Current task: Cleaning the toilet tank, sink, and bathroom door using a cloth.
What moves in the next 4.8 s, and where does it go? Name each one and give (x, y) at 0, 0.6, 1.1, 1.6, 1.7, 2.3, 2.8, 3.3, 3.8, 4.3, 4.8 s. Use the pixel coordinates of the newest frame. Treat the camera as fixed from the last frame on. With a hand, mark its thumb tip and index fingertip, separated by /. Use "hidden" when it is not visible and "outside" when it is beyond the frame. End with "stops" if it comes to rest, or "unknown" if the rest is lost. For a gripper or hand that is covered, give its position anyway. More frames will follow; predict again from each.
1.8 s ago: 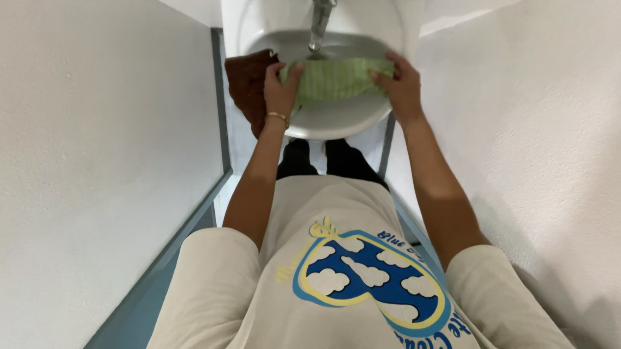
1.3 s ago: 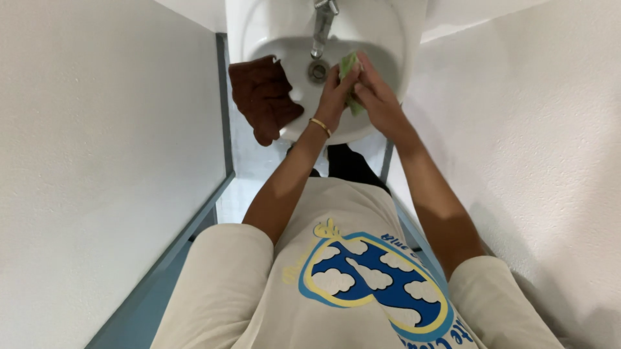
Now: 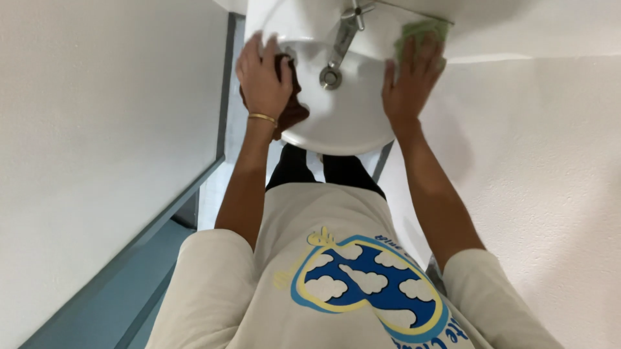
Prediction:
green striped cloth: (421, 41) (289, 51) (285, 7) (250, 8) outside (302, 14) (314, 23) (315, 35) (331, 34) (398, 45) (423, 56)
left hand: (284, 61)/(275, 36) (248, 54)/(249, 37) (242, 56)/(245, 34) (239, 68)/(234, 48) (240, 64)/(236, 47) (260, 65)/(243, 43) (267, 63)/(246, 40) (267, 64)/(254, 38) (263, 60)/(255, 34) stops
right hand: (389, 59)/(411, 37) (294, 77)/(285, 49) (259, 43)/(260, 29) (239, 49)/(221, 19) (254, 31)/(257, 16) (277, 25)/outside (291, 49)/(291, 21) (296, 61)/(294, 34) (323, 64)/(309, 43) (366, 61)/(387, 28) (389, 62)/(411, 40)

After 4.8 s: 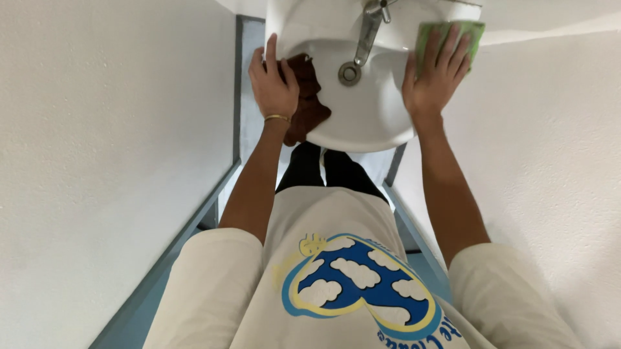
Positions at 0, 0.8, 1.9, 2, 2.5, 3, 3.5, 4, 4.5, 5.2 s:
green striped cloth: (448, 46) (434, 40) (350, 116) (340, 116) (360, 127) (370, 124) (329, 123) (403, 95) (369, 101) (316, 61)
right hand: (411, 54)/(435, 29) (407, 43)/(422, 18) (338, 131)/(337, 118) (326, 133)/(326, 117) (343, 145)/(345, 136) (351, 143)/(354, 131) (302, 144)/(307, 118) (367, 122)/(384, 100) (349, 126)/(352, 105) (322, 81)/(317, 65)

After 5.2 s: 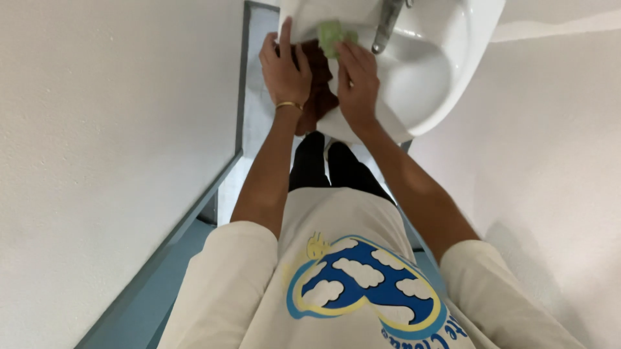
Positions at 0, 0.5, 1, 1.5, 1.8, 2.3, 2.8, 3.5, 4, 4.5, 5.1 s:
green striped cloth: (336, 38) (358, 0) (380, 12) (390, 12) (384, 33) (411, 41) (435, 32) (465, 21) (464, 48) (406, 109) (374, 110)
left hand: (296, 50)/(288, 22) (297, 50)/(290, 23) (303, 49)/(296, 24) (301, 47)/(295, 21) (301, 46)/(295, 19) (298, 55)/(302, 18) (296, 58)/(303, 21) (301, 50)/(306, 20) (303, 48)/(313, 20) (307, 43)/(315, 16) (309, 43)/(312, 20)
right hand: (339, 61)/(337, 43) (329, 13)/outside (386, 45)/(374, 27) (396, 38)/(390, 11) (384, 55)/(369, 46) (423, 55)/(410, 38) (420, 36)/(424, 2) (438, 38)/(445, 10) (439, 45)/(470, 16) (389, 124)/(391, 120) (356, 133)/(363, 117)

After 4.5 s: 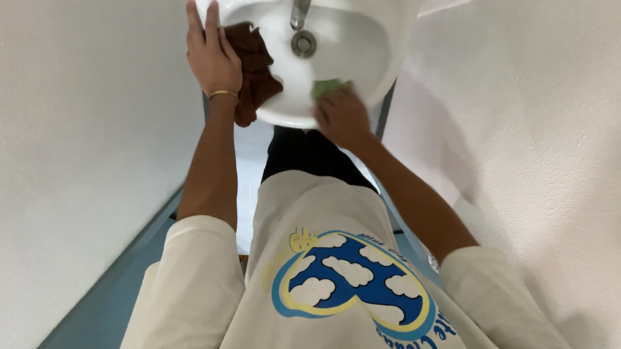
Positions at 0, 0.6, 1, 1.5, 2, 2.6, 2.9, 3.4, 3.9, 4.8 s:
green striped cloth: (331, 90) (304, 95) (276, 96) (214, 8) (210, 2) outside outside (229, 1) outside (218, 7)
left hand: (218, 32)/(214, 2) (218, 31)/(211, 6) (207, 39)/(204, 1) (207, 38)/(185, 1) (212, 37)/(187, 3) (207, 35)/(180, 1) (213, 33)/outside (215, 33)/outside (210, 45)/outside (212, 42)/outside
right hand: (314, 108)/(319, 103) (288, 121)/(296, 103) (268, 118)/(266, 96) (218, 7)/outside outside outside (212, 26)/outside (220, 15)/outside outside (232, 15)/(217, 3)

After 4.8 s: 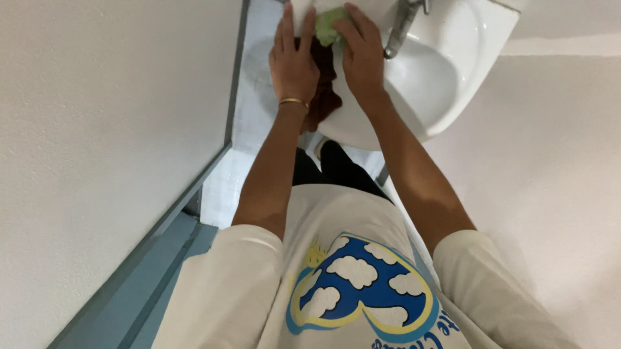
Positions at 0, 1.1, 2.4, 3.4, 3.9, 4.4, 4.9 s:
green striped cloth: (333, 25) (390, 111) (398, 106) (393, 109) (390, 110) (397, 107) (395, 102)
left hand: (301, 51)/(313, 12) (386, 107)/(384, 86) (378, 111)/(376, 109) (395, 134)/(391, 110) (375, 111)/(371, 102) (387, 126)/(390, 114) (384, 121)/(385, 108)
right hand: (342, 34)/(335, 22) (420, 109)/(387, 98) (424, 112)/(429, 107) (397, 139)/(390, 101) (399, 130)/(397, 107) (398, 126)/(395, 98) (404, 114)/(403, 102)

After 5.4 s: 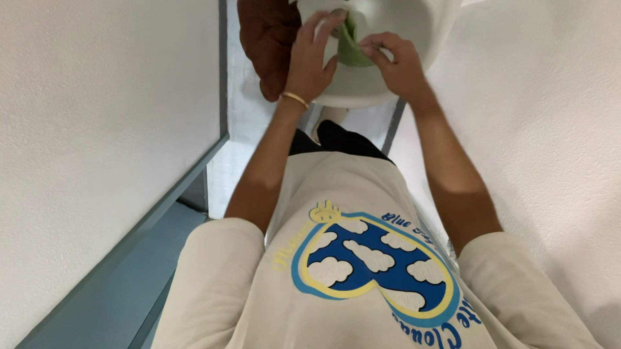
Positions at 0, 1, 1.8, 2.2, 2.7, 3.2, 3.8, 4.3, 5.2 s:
green striped cloth: (353, 45) (430, 16) outside outside (400, 2) (369, 73) (355, 91) (358, 63) (316, 22)
left hand: (332, 58)/(340, 19) (360, 46)/(354, 34) (358, 86)/(353, 87) (356, 92)/(354, 74) (363, 88)/(356, 49) (359, 81)/(358, 68) (352, 70)/(352, 62) (356, 55)/(340, 29) (290, 6)/(290, 4)
right hand: (366, 52)/(361, 44) (444, 7)/outside (383, 11)/outside (392, 3)/outside (391, 24)/(374, 4) (354, 95)/(363, 97) (350, 119)/(346, 96) (376, 52)/(359, 41) outside

